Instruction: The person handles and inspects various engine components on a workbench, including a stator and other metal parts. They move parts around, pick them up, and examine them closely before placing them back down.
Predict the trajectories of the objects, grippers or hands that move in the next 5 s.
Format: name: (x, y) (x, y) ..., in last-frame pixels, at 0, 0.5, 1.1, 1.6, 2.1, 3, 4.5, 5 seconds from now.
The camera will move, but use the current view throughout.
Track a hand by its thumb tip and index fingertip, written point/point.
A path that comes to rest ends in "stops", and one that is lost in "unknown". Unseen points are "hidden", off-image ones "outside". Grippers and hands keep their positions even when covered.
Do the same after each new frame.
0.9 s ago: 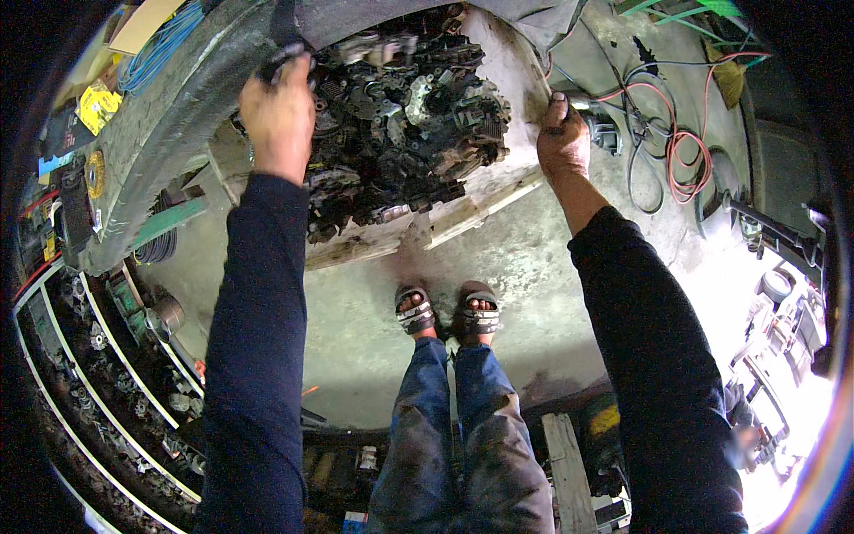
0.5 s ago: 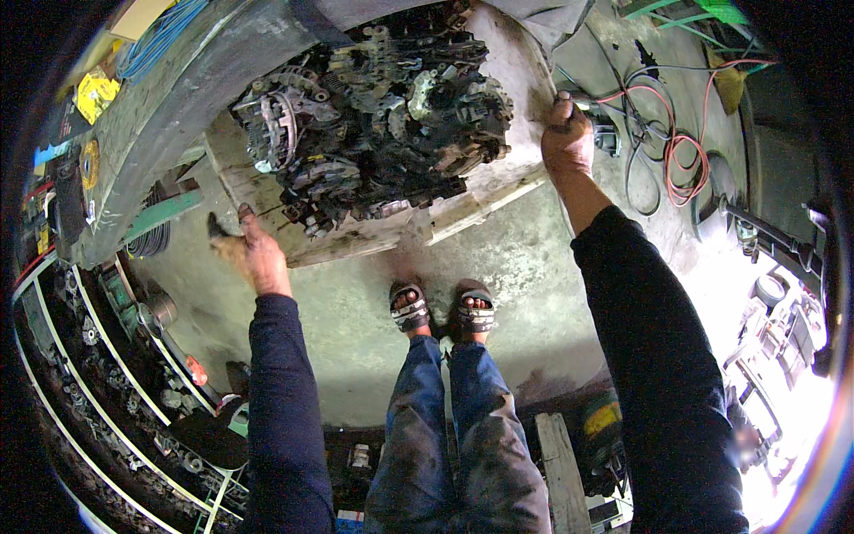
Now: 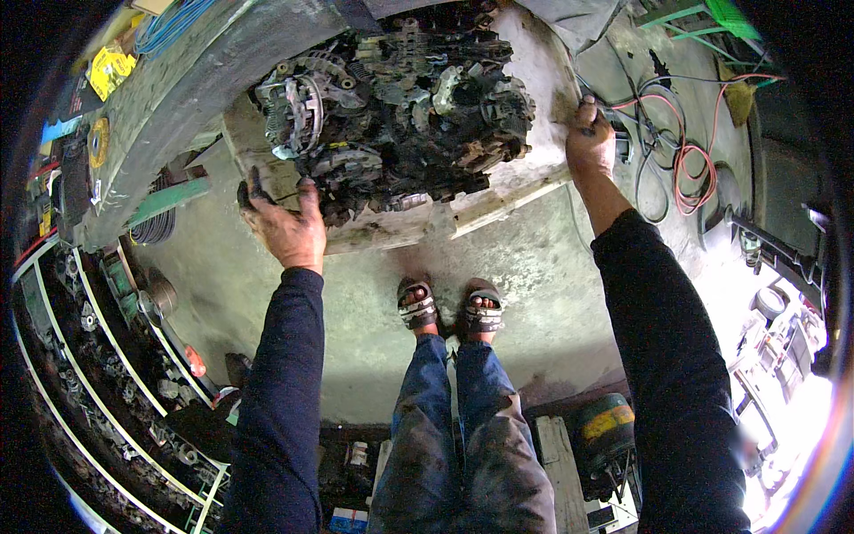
silver alternator end housing: (296, 113) (295, 105) (417, 49) (468, 82) stops
left hand: (311, 180)/(256, 175) (340, 176)/(335, 141) (407, 62)/(364, 44) (296, 178)/(249, 167) (293, 190)/(251, 184) (307, 197)/(257, 189) (310, 202)/(261, 197) (302, 200)/(264, 193)
right hand: (587, 96)/(577, 111) (583, 93)/(576, 113) (585, 95)/(574, 113) (584, 97)/(573, 110) (590, 103)/(579, 113) (592, 106)/(584, 122) stops

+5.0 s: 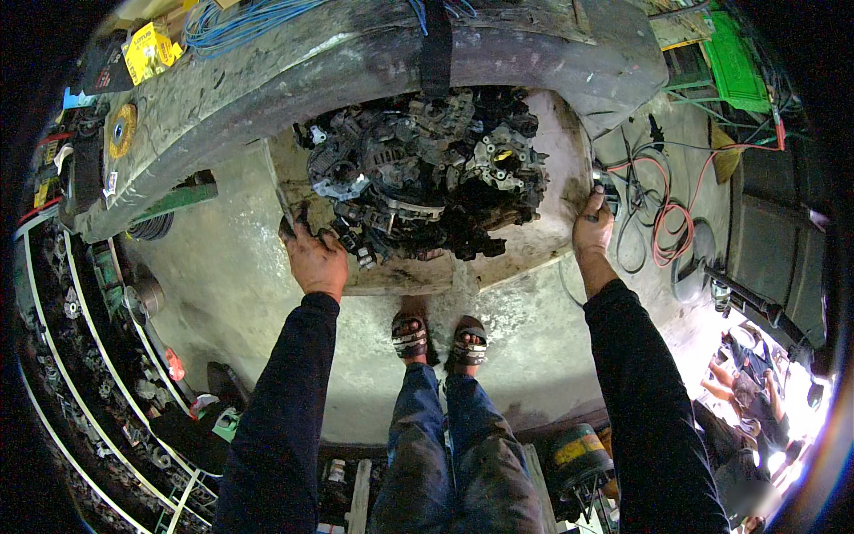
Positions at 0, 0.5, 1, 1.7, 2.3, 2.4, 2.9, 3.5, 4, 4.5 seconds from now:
dark finned metal engine part: (443, 115) (443, 115) (443, 115) (443, 115) (444, 129) (442, 144) (517, 447) hidden hidden hidden
left hand: (328, 234)/(290, 221) (325, 233)/(291, 219) (321, 229)/(285, 219) (407, 195)/(376, 159) (446, 161)/(432, 141) (431, 161)/(432, 140) (522, 415)/(522, 337) unknown
right hand: (598, 185)/(586, 199) (597, 186)/(585, 194) (593, 184)/(582, 195) (586, 193)/(577, 195) (589, 191)/(581, 198) (589, 191)/(580, 197) (564, 433)/(558, 406) unknown

